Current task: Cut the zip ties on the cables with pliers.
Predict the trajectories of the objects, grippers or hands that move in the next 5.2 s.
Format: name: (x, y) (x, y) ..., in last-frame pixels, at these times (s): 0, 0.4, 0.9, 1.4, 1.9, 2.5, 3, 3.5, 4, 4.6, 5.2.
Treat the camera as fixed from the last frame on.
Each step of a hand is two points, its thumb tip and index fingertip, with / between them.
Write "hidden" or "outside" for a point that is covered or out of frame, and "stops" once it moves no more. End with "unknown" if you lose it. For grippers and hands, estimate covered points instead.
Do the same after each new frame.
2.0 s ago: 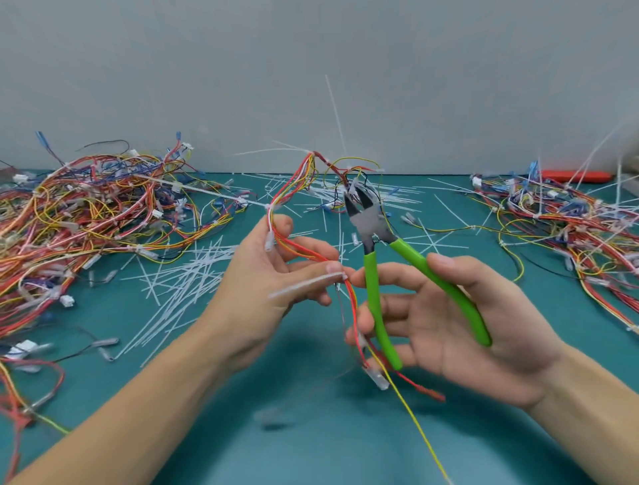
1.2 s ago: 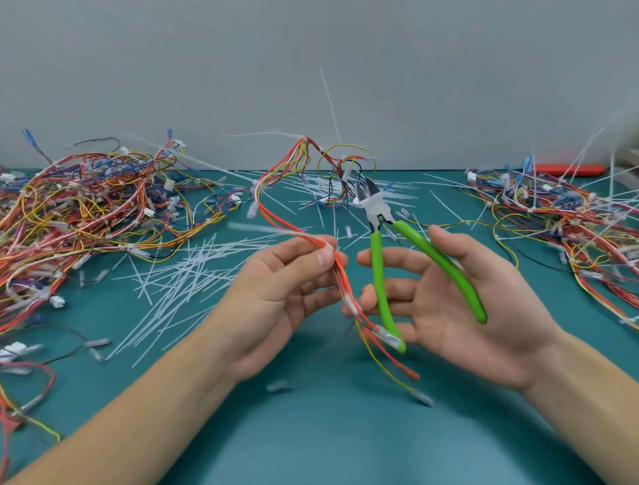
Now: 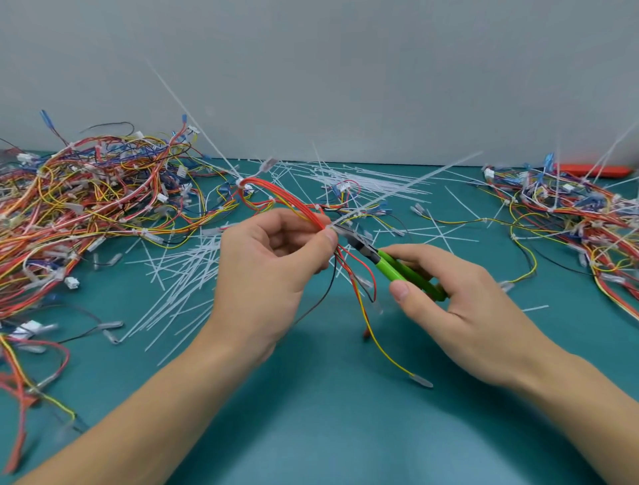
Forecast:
green-handled cutting pliers: (387, 267) (388, 269) (385, 268) (389, 270) (384, 271) (385, 270) (388, 275) (382, 279) (377, 280) stops
red and yellow zip-tied cable bundle: (246, 183) (246, 184) (243, 189) (246, 191) (245, 195) (248, 195) (247, 212) (245, 223) (246, 220) (258, 202) (258, 203)
left hand: (333, 236)/(330, 230) (332, 240)/(332, 230) (333, 238)/(317, 218) (334, 239)/(328, 237) (332, 244)/(327, 232) (333, 246)/(329, 235) (338, 243)/(333, 237) (349, 252)/(336, 247) (366, 285)/(354, 257) (328, 243)/(326, 258) (324, 249)/(325, 261)
right hand: (393, 286)/(377, 261) (393, 283)/(374, 266) (397, 279)/(373, 270) (402, 273)/(376, 288) (402, 271)/(392, 312) (407, 267)/(377, 298) (399, 276)/(407, 314) (396, 280)/(384, 307) (392, 281)/(392, 316) (395, 275)/(384, 315) (391, 285)/(375, 301)

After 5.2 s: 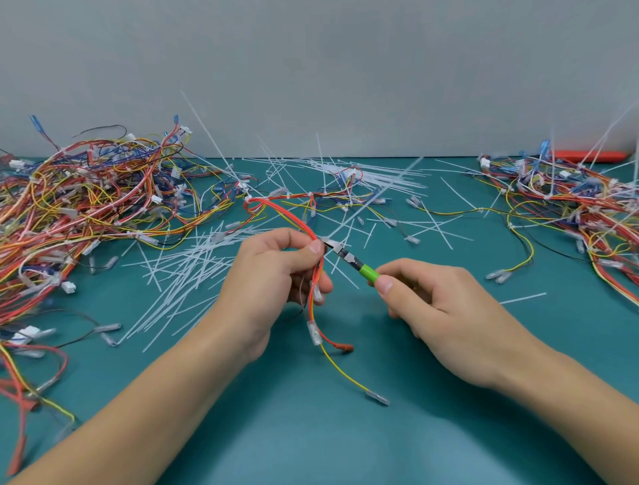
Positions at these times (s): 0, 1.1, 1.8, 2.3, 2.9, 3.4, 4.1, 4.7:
left hand: (318, 244)/(319, 256) (325, 243)/(325, 250) (327, 246)/(331, 253) (327, 247)/(331, 254) (329, 247)/(334, 254) (324, 241)/(333, 245) (325, 244)/(328, 250) (327, 248)/(326, 258)
right hand: (384, 278)/(370, 294) (387, 262)/(361, 300) (386, 277)/(403, 295) (386, 267)/(399, 315) (389, 275)/(375, 278) (389, 265)/(378, 288) (381, 270)/(375, 287) (387, 264)/(391, 315)

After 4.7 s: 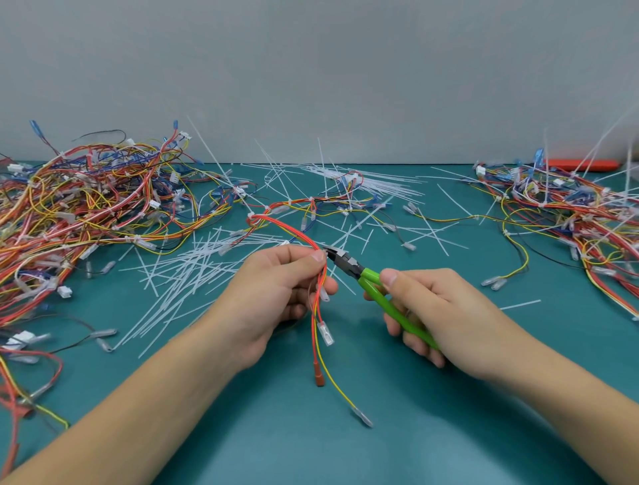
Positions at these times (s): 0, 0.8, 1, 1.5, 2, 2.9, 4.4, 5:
right hand: (384, 271)/(388, 321) (388, 278)/(386, 312) (388, 271)/(395, 317) (386, 275)/(406, 314) (385, 277)/(406, 310) (379, 287)/(380, 292) (380, 270)/(362, 312) (381, 289)/(393, 297)

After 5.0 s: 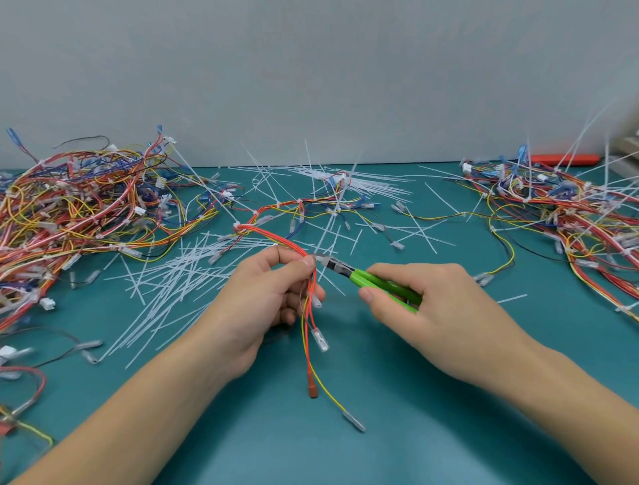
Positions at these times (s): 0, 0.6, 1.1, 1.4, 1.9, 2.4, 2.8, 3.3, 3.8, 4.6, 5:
green-handled cutting pliers: (363, 280) (358, 285) (361, 278) (357, 282) (356, 281) (358, 283) (359, 281) (358, 284) (359, 279) (360, 265) (362, 260)
left hand: (313, 258)/(308, 267) (314, 260)/(307, 269) (313, 258)/(308, 267) (313, 258)/(308, 267) (317, 259)/(314, 269) (316, 262)/(314, 272) (319, 261)/(314, 274) (318, 261)/(314, 274) (316, 256)/(314, 264) (314, 253)/(313, 258) (318, 254)/(315, 255)
right hand: (368, 290)/(382, 297) (364, 284)/(394, 320) (363, 287)/(381, 297) (365, 281)/(357, 302) (363, 281)/(369, 325) (360, 268)/(350, 307) (373, 268)/(349, 312) (368, 278)/(383, 319) (365, 292)/(362, 285) (363, 291)/(364, 255) (368, 291)/(371, 247)

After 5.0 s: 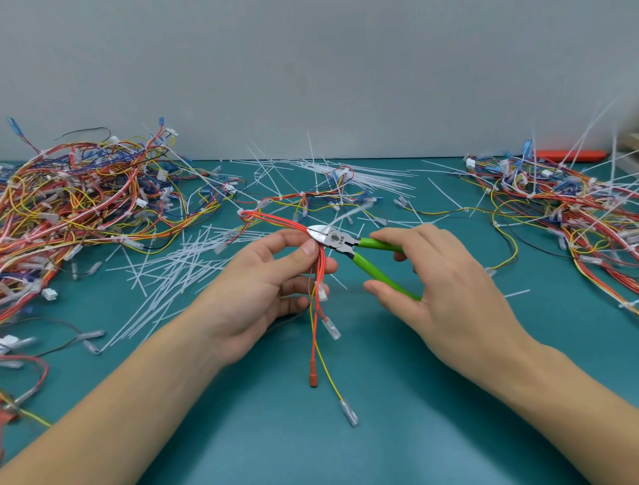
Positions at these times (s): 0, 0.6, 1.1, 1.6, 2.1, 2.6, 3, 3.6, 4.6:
green-handled cutting pliers: (364, 253) (365, 254) (360, 269) (359, 272) (366, 272) (360, 274) stops
red and yellow zip-tied cable bundle: (243, 213) (243, 214) (245, 215) (245, 220) (245, 226) stops
left hand: (320, 246)/(318, 248) (320, 247)/(320, 250) (322, 250)/(322, 255) (324, 255)/(320, 262) (322, 260)/(319, 265) stops
right hand: (370, 284)/(373, 241) (369, 285)/(370, 241) (367, 274)/(356, 291) (365, 266)/(351, 297) (373, 284)/(378, 285) (364, 267)/(360, 307) (370, 283)/(364, 292) (365, 265)/(352, 302) (370, 287)/(361, 287)

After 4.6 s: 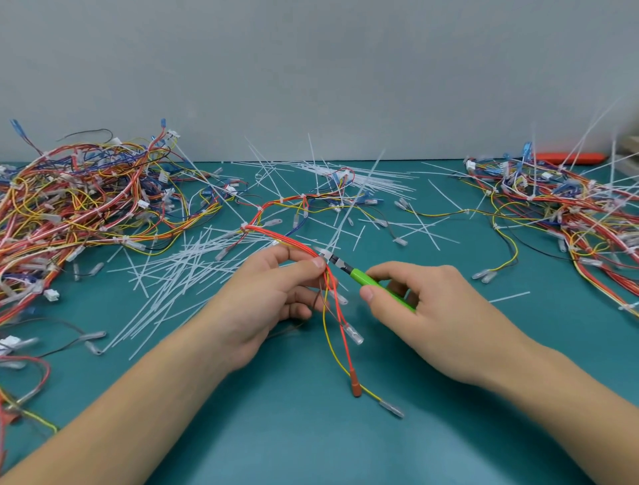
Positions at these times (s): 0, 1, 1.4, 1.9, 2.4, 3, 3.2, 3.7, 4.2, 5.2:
green-handled cutting pliers: (361, 278) (366, 269) (375, 259) (387, 234) (366, 264) (380, 246) (388, 244) (378, 260) (366, 264) (365, 282)
red and yellow zip-tied cable bundle: (247, 227) (246, 228) (241, 230) (284, 243) (304, 263) (318, 237) (323, 233) (300, 228) (304, 236) (307, 241)
left hand: (324, 262)/(317, 266) (326, 259)/(320, 266) (319, 248)/(322, 255) (360, 305)/(350, 327) (387, 336)/(354, 353) (316, 236)/(320, 221) (319, 233)/(318, 222) (298, 224)/(297, 225) (301, 234)/(301, 232) (310, 246)/(308, 238)
right hand: (371, 289)/(362, 288) (368, 275)/(392, 301) (380, 250)/(363, 275) (377, 278)/(368, 255) (349, 311)/(346, 281) (367, 300)/(355, 272) (373, 302)/(359, 272) (367, 279)/(373, 270) (385, 262)/(362, 285) (377, 273)/(326, 286)

